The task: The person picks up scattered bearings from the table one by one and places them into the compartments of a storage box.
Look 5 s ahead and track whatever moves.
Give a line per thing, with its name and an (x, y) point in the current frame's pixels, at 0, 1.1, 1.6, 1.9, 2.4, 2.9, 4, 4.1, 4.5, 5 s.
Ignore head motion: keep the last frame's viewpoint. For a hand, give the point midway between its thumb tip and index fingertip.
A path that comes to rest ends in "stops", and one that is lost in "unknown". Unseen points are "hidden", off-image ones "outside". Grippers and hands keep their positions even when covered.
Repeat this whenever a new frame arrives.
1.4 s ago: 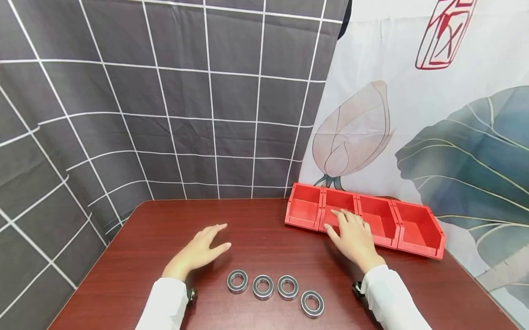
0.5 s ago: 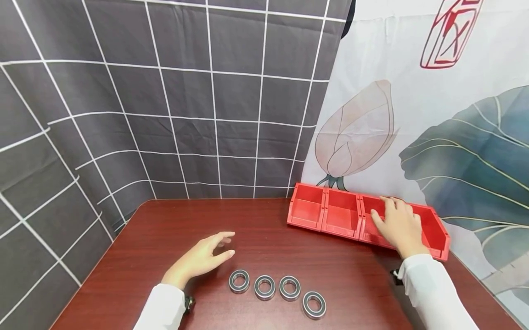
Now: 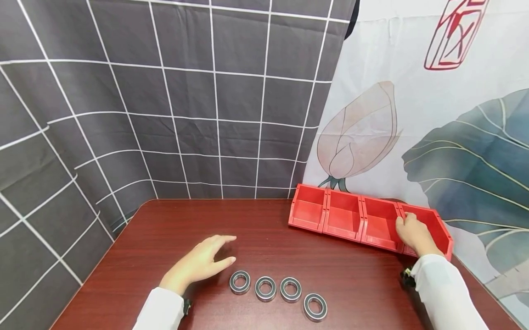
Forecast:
red four-compartment storage box: (364, 220) (361, 221) (346, 222) (338, 220) (320, 218) (309, 217) (291, 215) stops
left hand: (236, 250) (237, 252) (235, 250) (234, 246) (236, 241) (234, 241) (234, 248) (235, 250) (241, 261) (249, 282)
right hand: (409, 219) (404, 217) (385, 214) (376, 213) (357, 209) (345, 206) (327, 204) stops

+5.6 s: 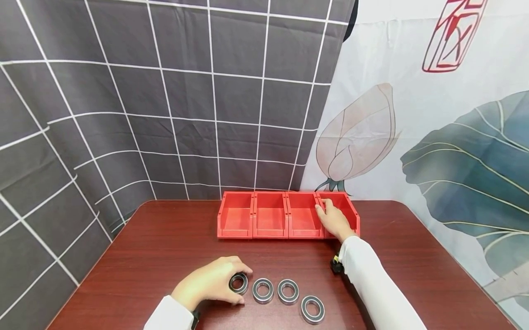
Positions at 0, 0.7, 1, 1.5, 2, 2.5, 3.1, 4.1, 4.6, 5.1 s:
steel ring bearing: (238, 283) (238, 284) (237, 284) (236, 268) (230, 245) (230, 226) (236, 216) (242, 213) stops
left hand: (249, 291) (247, 290) (246, 289) (245, 271) (240, 244) (239, 226) (243, 216) (248, 214) (249, 218) (250, 221)

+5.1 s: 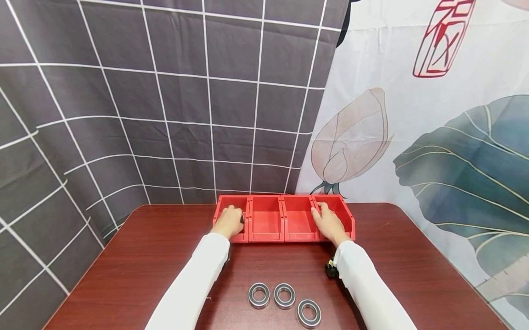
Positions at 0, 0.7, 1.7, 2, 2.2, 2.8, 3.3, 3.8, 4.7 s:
left hand: (246, 225) (244, 228) (244, 224) (243, 223) (244, 222) (252, 225) (260, 234) (269, 259) (274, 292)

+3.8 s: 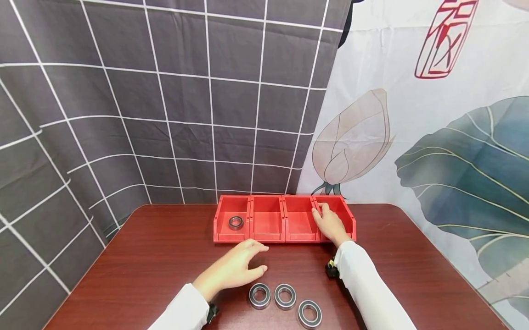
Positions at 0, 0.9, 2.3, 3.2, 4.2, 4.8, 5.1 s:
steel ring bearing: (260, 296) (260, 296) (260, 295) (264, 270) (269, 234) (268, 221) (269, 217)
left hand: (270, 260) (275, 293) (269, 302) (274, 273) (278, 234) (277, 222) (278, 218)

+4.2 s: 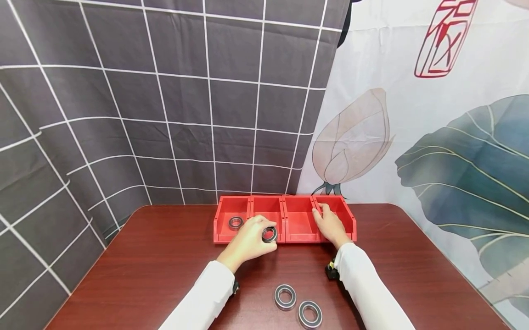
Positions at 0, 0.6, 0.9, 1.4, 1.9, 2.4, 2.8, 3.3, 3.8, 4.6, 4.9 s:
steel ring bearing: (269, 235) (268, 221) (269, 218) (270, 215) (271, 214) (273, 216) (273, 218) (273, 220) (273, 222) hidden hidden
left hand: (278, 234) (277, 222) (277, 218) (276, 216) (277, 217) (277, 222) (277, 223) stops

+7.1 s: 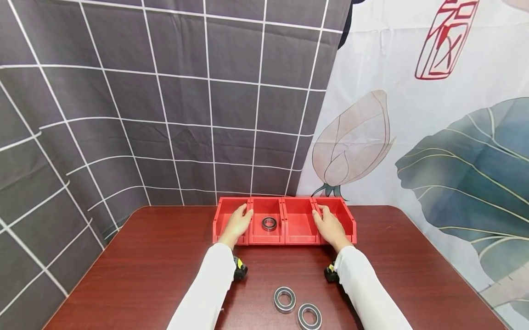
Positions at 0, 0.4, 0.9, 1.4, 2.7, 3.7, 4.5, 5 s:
right hand: (319, 210) (319, 210) (319, 210) (319, 210) (316, 243) (306, 317) (305, 325) (307, 325)

